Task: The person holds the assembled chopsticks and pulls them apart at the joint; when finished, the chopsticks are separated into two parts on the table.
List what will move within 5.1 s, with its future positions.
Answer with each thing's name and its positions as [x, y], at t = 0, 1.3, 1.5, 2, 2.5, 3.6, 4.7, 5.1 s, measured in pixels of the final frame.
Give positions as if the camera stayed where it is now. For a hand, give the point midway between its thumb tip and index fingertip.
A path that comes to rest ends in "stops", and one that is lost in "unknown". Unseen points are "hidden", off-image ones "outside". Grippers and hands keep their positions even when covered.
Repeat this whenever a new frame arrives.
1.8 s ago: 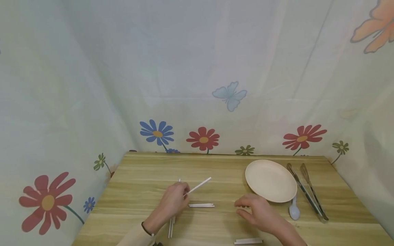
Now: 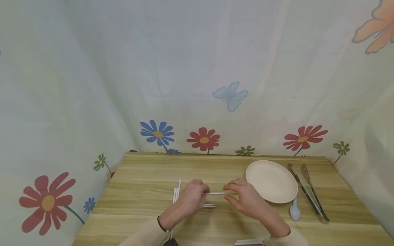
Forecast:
white chopstick half: [224, 193] [258, 188] [252, 193] [250, 194] [248, 198] [248, 205] [246, 212] [245, 215]
white chopstick half: [207, 193] [189, 183] [197, 188] [200, 189] [201, 191] [203, 192] [204, 195] [205, 197]
left hand: [203, 192] [188, 183] [194, 186] [198, 188] [200, 189] [201, 190] [202, 193] [202, 195]
right hand: [219, 192] [251, 187] [248, 190] [245, 193] [243, 196] [243, 204] [240, 210] [239, 213]

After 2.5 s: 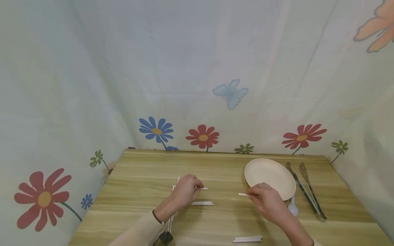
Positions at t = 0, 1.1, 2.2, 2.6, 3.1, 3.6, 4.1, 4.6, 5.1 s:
white chopstick half: [247, 195] [247, 202] [245, 210] [244, 213] [245, 216] [244, 218] [245, 220] stops
white chopstick half: [200, 189] [202, 190] [203, 192] [203, 194] [203, 196] [202, 198] stops
left hand: [199, 187] [200, 188] [201, 190] [200, 192] [199, 194] [199, 196] stops
right hand: [242, 193] [242, 201] [239, 207] [238, 210] [238, 213] [238, 216] [239, 217] stops

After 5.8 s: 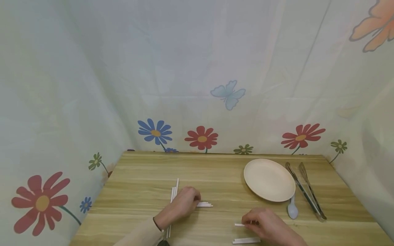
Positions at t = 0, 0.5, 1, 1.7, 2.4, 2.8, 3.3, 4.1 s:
white chopstick half: [244, 226] [244, 228] [243, 230] [243, 232] [243, 233] [242, 234] [242, 235] [242, 238]
left hand: [196, 199] [191, 199] [184, 200] [176, 202] [173, 204] [173, 205] [173, 206] [168, 206]
right hand: [238, 223] [239, 226] [238, 227] [238, 230] [237, 230] [237, 231] [237, 233] [238, 234]

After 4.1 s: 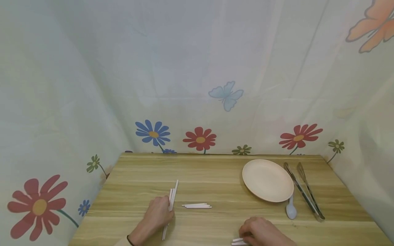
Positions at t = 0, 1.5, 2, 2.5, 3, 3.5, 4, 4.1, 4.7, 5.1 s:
white chopstick half: [175, 189] [176, 190] [182, 187] [191, 187] [199, 189] [205, 192] [213, 195] [215, 195] [220, 199] [221, 201]
white chopstick half: [171, 206] [168, 205] [171, 202] [175, 199] [181, 198] [186, 199] [194, 199] [195, 199] [202, 200] [204, 201]
left hand: [167, 208] [165, 207] [168, 203] [171, 200] [175, 199] [180, 198] [186, 198] [188, 198] [195, 198] [197, 200]
right hand: [237, 236] [239, 237] [238, 231] [232, 218] [229, 212] [227, 207] [222, 203] [222, 203] [219, 200] [218, 202]

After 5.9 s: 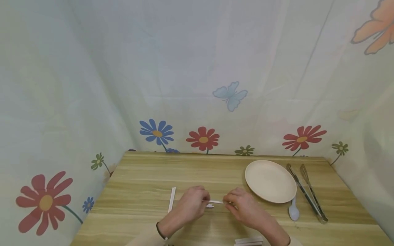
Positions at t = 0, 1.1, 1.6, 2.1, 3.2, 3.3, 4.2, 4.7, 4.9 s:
white chopstick half: [223, 202] hidden [246, 199] [247, 200] [247, 208] [247, 208] [247, 216] stops
white chopstick half: [210, 202] hidden [196, 193] [199, 193] [200, 193] [200, 193] [200, 198] stops

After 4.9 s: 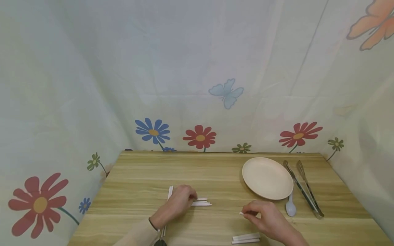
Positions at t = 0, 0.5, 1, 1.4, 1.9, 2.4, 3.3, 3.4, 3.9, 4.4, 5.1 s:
white chopstick half: [245, 213] [244, 213] [244, 214] [244, 215] [243, 218] [243, 220] [242, 223] [242, 224] [242, 227] [242, 229] [241, 230]
left hand: [191, 197] [191, 198] [190, 198] [190, 198] [189, 198] [189, 198] [185, 200] [185, 200] [182, 201] [179, 203] [174, 208]
right hand: [238, 213] [237, 212] [237, 212] [237, 213] [237, 216] [235, 218] [235, 221] [235, 222] [235, 225] stops

